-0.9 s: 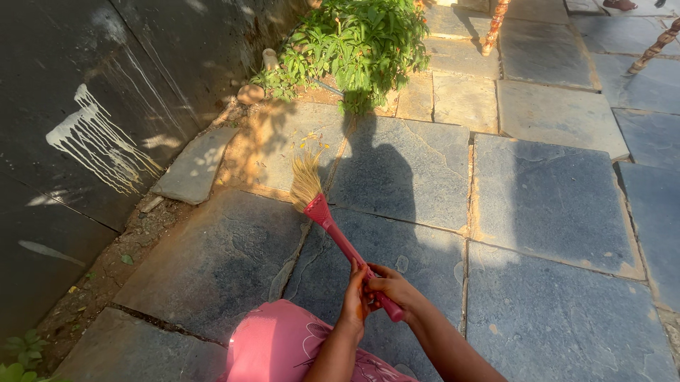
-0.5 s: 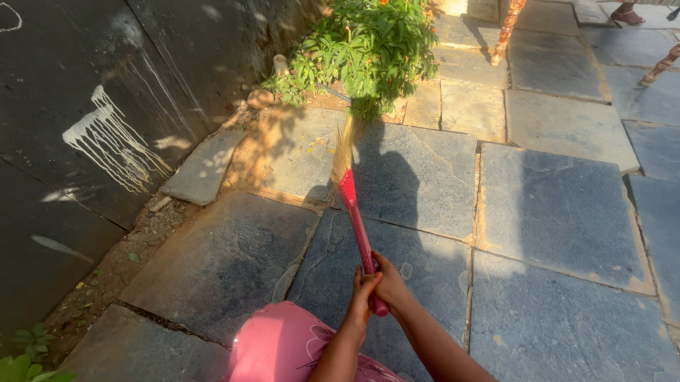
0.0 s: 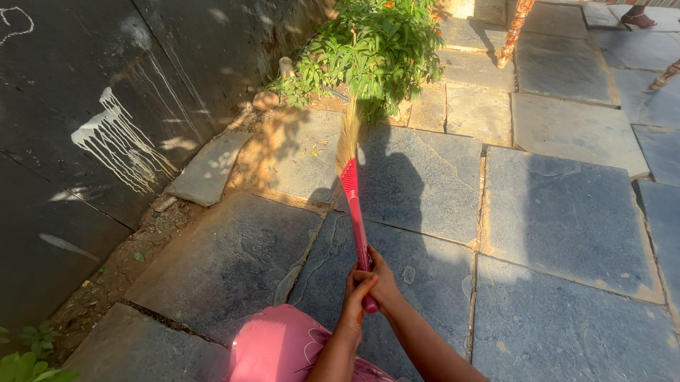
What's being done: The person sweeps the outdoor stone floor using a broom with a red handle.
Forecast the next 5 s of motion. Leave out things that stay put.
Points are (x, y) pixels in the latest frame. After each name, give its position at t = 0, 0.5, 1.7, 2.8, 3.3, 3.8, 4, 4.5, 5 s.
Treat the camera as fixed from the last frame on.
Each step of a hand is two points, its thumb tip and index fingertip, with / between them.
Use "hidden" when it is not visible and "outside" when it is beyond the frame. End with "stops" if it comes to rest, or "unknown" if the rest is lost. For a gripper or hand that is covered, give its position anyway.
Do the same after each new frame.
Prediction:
grass broom with red handle: (354, 202) (331, 200) (289, 216) (266, 242) (291, 223) (251, 239) (265, 244) (268, 208) (277, 227)
left hand: (374, 275)/(360, 261) (366, 272)/(352, 264) (341, 273)/(353, 271) (326, 275)/(337, 269) (322, 272)/(327, 262) (303, 282)/(305, 274) (304, 282)/(314, 279) (292, 284)/(307, 274) (311, 272)/(323, 275)
right hand: (357, 275)/(369, 246) (352, 286)/(357, 246) (345, 293)/(340, 259) (330, 287)/(322, 268) (324, 279)/(323, 263) (304, 282)/(303, 271) (308, 280)/(309, 272) (298, 288)/(299, 262) (313, 273)/(320, 260)

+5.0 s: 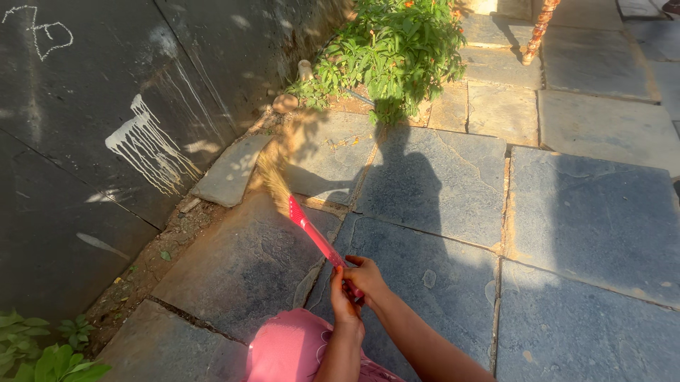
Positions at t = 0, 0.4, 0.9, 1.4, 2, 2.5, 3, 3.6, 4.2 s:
grass broom with red handle: (305, 224) (345, 197) (292, 206) (344, 184) (385, 185) (368, 186) (399, 210) (395, 226) (395, 231)
left hand: (337, 270)/(349, 273) (356, 263)/(372, 261) (325, 265)/(333, 252) (346, 257)/(355, 243) (350, 253)/(375, 243) (349, 263)/(369, 250) (383, 265)/(398, 271) (387, 274)/(396, 286) (392, 289)/(394, 311)
right hand: (338, 271)/(346, 258) (362, 263)/(364, 246) (327, 256)/(329, 243) (353, 232)/(359, 220) (379, 236)/(388, 225) (370, 240)/(375, 224) (396, 264)/(405, 252) (392, 281)/(390, 282) (393, 298)/(386, 309)

